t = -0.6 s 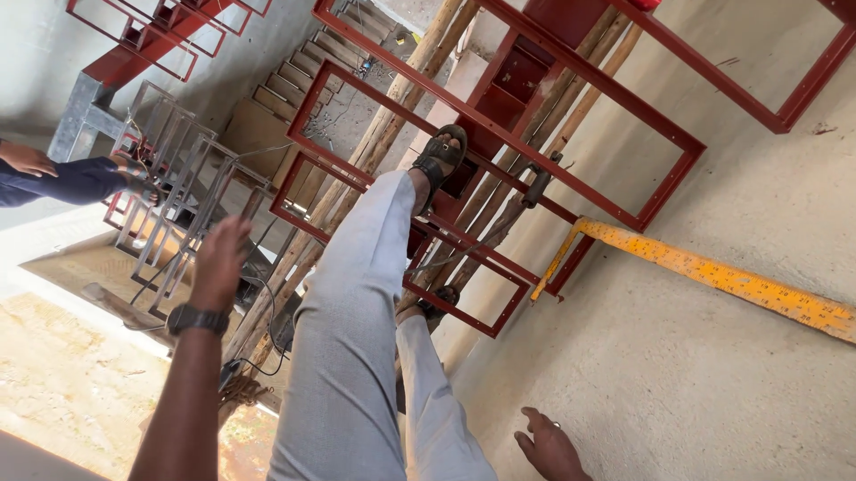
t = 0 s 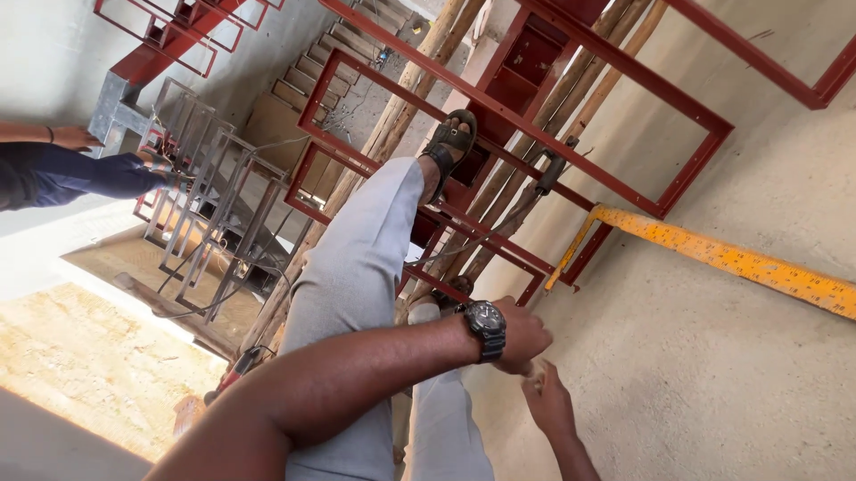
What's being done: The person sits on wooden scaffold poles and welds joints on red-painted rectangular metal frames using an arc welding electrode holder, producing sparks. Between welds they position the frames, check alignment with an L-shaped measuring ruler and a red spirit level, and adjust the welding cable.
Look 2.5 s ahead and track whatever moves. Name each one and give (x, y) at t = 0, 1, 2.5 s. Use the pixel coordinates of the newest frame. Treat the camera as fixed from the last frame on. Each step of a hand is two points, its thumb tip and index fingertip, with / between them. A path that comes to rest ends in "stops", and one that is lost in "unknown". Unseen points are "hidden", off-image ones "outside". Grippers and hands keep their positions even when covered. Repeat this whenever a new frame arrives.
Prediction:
left hand: (536, 369)/(534, 337) (601, 310)/(583, 296) (604, 331)/(590, 308)
right hand: (521, 378)/(541, 355) (426, 203)/(425, 175) (497, 376)/(499, 372)

